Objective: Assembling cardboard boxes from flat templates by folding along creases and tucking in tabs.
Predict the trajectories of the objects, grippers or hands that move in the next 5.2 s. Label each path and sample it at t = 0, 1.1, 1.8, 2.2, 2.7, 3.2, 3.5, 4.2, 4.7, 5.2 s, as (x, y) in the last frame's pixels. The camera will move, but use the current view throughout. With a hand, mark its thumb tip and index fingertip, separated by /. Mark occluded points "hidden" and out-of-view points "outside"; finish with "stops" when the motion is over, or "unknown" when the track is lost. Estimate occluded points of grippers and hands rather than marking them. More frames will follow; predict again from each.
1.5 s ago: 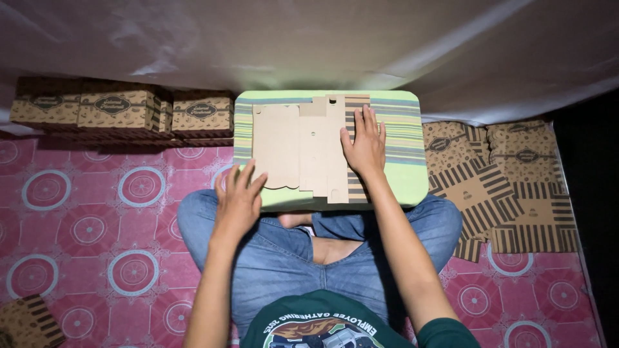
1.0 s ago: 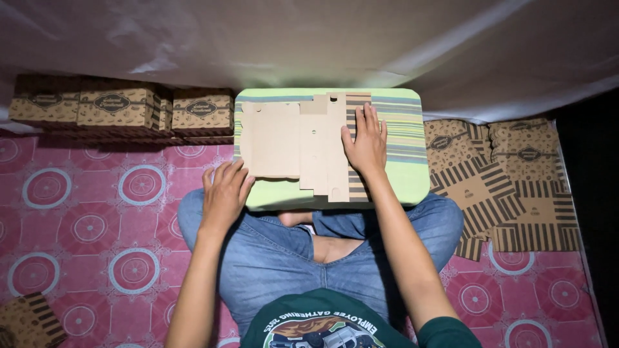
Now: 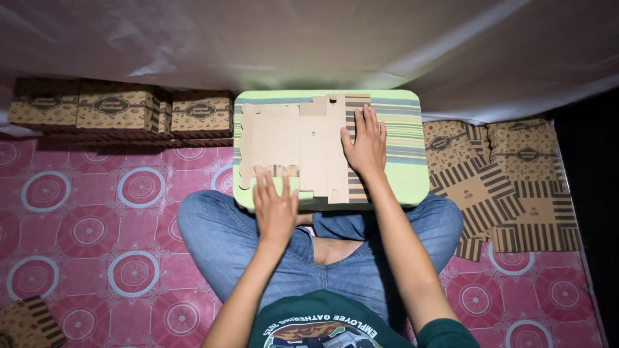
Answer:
brown cardboard box template: (309, 149) (309, 147) (312, 148) (316, 145) (318, 145) (314, 146) (315, 150) (319, 143) (327, 164) (334, 210)
left hand: (297, 190)/(286, 175) (314, 174)/(299, 175) (324, 203)/(333, 177) (333, 179)/(334, 175) (344, 175)/(333, 160) (366, 177)/(348, 155) (376, 176)/(356, 153) (365, 243)/(363, 229) (301, 228)/(309, 230) (251, 212)/(268, 189)
right hand: (343, 129)/(357, 111) (344, 129)/(358, 111) (360, 123)/(368, 110) (406, 121)/(401, 111) (399, 121)/(399, 108) (375, 130)/(391, 107) (373, 132)/(390, 108) (392, 151)/(391, 146) (338, 237)/(338, 226) (372, 212)/(368, 209)

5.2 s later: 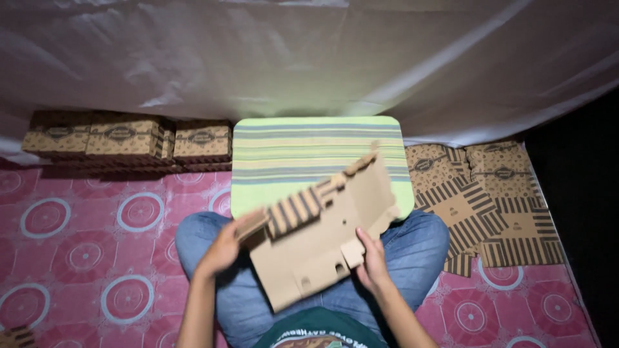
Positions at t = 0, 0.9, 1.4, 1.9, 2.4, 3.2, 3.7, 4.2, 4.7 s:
brown cardboard box template: (324, 232) (340, 174) (341, 174) (341, 169) (345, 167) (345, 166) (343, 165) (313, 169) (310, 169)
left hand: (243, 236)/(260, 213) (271, 223)/(282, 198) (286, 206)/(289, 198) (300, 205)/(300, 202) (340, 197)/(308, 187) (289, 198)/(280, 196) (282, 198)/(271, 194) (243, 202)/(238, 202) (339, 217)/(336, 202)
right hand: (361, 233)/(357, 231) (365, 216)/(369, 209) (346, 224)/(346, 206) (351, 195)/(361, 175) (345, 198)/(360, 185) (366, 197)/(379, 182) (413, 192)/(439, 183) (379, 200)/(382, 189) (366, 211)/(366, 192)

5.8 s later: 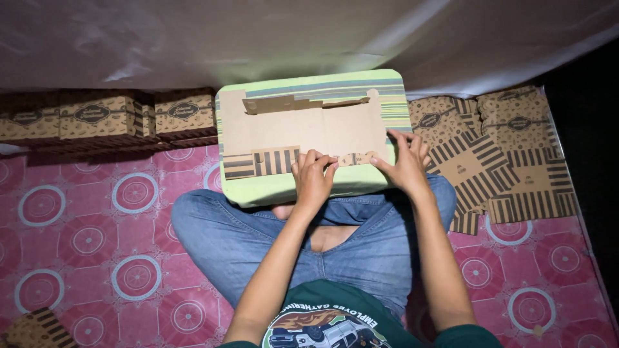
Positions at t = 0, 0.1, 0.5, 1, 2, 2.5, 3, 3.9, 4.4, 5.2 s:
brown cardboard box template: (304, 132) (304, 132) (305, 133) (304, 133) (302, 136) (313, 146) (313, 150) (313, 145) (313, 152) (312, 140)
left hand: (337, 167)/(335, 164) (338, 167)/(335, 164) (338, 167)/(335, 164) (337, 166)/(334, 163) (280, 203)/(283, 196) (358, 210)/(367, 199) (276, 192)/(255, 183) (296, 210)/(290, 192) (291, 223)/(290, 204) (283, 188)/(278, 182)
right hand: (371, 161)/(388, 130) (372, 162)/(385, 132) (384, 169)/(384, 160) (379, 158)/(388, 143) (387, 112)/(388, 111) (339, 101)/(332, 91) (346, 112)/(347, 80) (364, 168)/(370, 158) (352, 219)/(357, 215) (357, 178)/(363, 180)

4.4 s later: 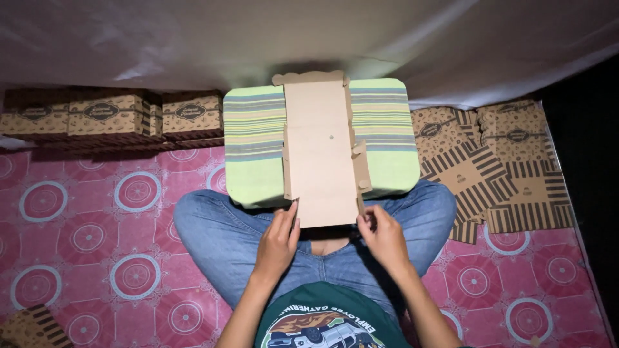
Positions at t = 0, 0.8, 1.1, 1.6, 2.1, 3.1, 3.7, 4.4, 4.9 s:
brown cardboard box template: (321, 152) (321, 140) stops
left hand: (298, 221)/(297, 203) (291, 186)/(286, 181) (290, 187)/(281, 176) (293, 187)/(286, 180) (284, 188)/(284, 182) (288, 191)/(280, 178) (284, 191)/(283, 184) (284, 189)/(283, 184) (293, 194)/(289, 181)
right hand: (358, 219)/(362, 216) (364, 178)/(369, 180) (367, 179)/(370, 182) (364, 177)/(372, 172) (294, 200)/(295, 184) (293, 199)/(292, 190) (292, 201)/(291, 196) (296, 192)/(294, 187) (303, 190)/(304, 183)

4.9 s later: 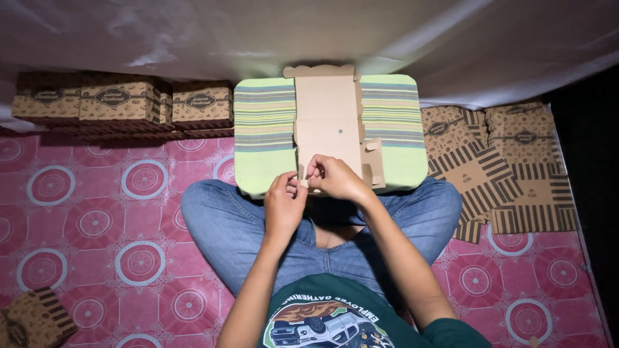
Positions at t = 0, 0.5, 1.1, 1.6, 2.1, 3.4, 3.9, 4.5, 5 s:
left hand: (301, 188)/(298, 175) (294, 177)/(283, 162) (353, 190)/(351, 183) (348, 188)/(348, 180) (350, 189)/(350, 178) (353, 192)/(353, 178) (368, 204)/(373, 187) (307, 157)/(300, 134) (306, 161)/(307, 131)
right hand: (311, 184)/(312, 177) (373, 173)/(377, 169) (359, 187)/(367, 175) (354, 185)/(363, 176) (353, 183)/(363, 176) (359, 184)/(357, 181) (377, 183)/(374, 178) (358, 151)/(366, 134) (356, 156)/(356, 129)

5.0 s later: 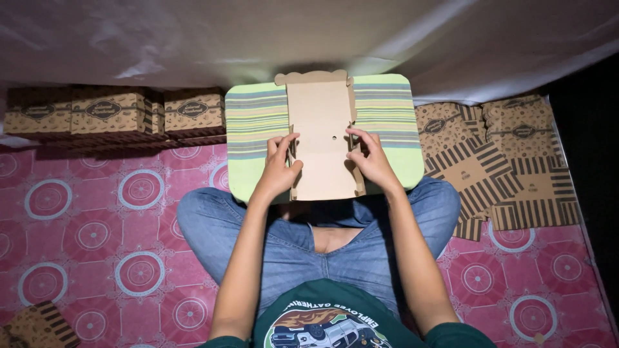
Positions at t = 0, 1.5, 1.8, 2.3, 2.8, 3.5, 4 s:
brown cardboard box template: (322, 139) (328, 151) (327, 151) (324, 154) (324, 152) (327, 154) (329, 155)
left hand: (298, 165)/(298, 135) (349, 148)/(354, 143) (345, 148)/(347, 145) (301, 153)/(297, 152) (292, 169)/(300, 144) (290, 165)/(282, 140) (294, 164)/(287, 144)
right hand: (349, 158)/(347, 131) (358, 148)/(356, 141) (358, 147)/(355, 141) (356, 150)/(353, 145) (305, 164)/(307, 160) (302, 163)/(298, 161) (305, 164)/(301, 161)

